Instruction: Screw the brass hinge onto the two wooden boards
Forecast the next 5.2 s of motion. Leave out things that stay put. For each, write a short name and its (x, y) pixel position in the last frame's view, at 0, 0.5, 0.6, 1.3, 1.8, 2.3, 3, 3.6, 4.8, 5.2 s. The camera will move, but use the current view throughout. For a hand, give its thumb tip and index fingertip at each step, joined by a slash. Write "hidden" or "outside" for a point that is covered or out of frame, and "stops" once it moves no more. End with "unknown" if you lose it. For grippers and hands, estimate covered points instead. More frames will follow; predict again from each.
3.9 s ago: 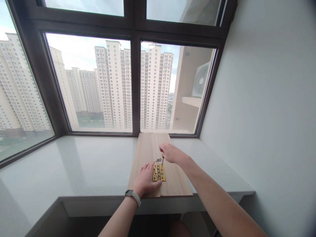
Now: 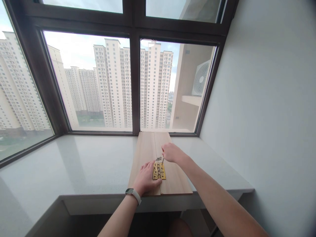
yellow and black screwdriver: (164, 156) (164, 156) (164, 156) (164, 156) (170, 152) (167, 154) (162, 150) (162, 151) (157, 153) (158, 153)
small metal screw: hidden hidden hidden (157, 159) (157, 159) (157, 159) (156, 158) (156, 160) (154, 166) (154, 167)
left hand: (160, 180)/(157, 162) (160, 180)/(156, 162) (160, 180)/(157, 161) (160, 180)/(157, 162) (160, 180)/(157, 162) (160, 180)/(156, 162) (160, 181)/(159, 162) (161, 180)/(159, 162) (159, 179)/(158, 168) (159, 178)/(158, 169)
right hand: (164, 154)/(164, 154) (165, 155)/(164, 155) (164, 155)/(164, 155) (164, 156)/(165, 155) (169, 150)/(170, 151) (167, 153)/(168, 154) (162, 150)/(163, 150) (162, 152)/(160, 152) (156, 150)/(156, 147) (156, 152)/(156, 148)

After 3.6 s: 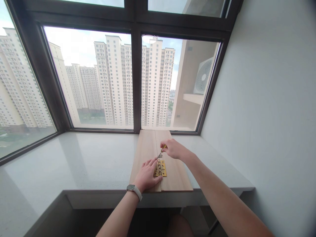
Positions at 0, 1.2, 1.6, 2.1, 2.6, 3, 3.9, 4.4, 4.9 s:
yellow and black screwdriver: (163, 149) (159, 150) (159, 151) (159, 152) stops
small metal screw: (157, 158) (155, 164) stops
left hand: (162, 178)/(160, 160) (160, 176)/(159, 166) (160, 176)/(159, 166) (159, 172)/(157, 166) stops
right hand: (163, 150)/(161, 150) (157, 148)/(157, 145) (157, 150)/(157, 146) (158, 151)/(156, 148) (157, 151)/(155, 148) (157, 151)/(155, 147) stops

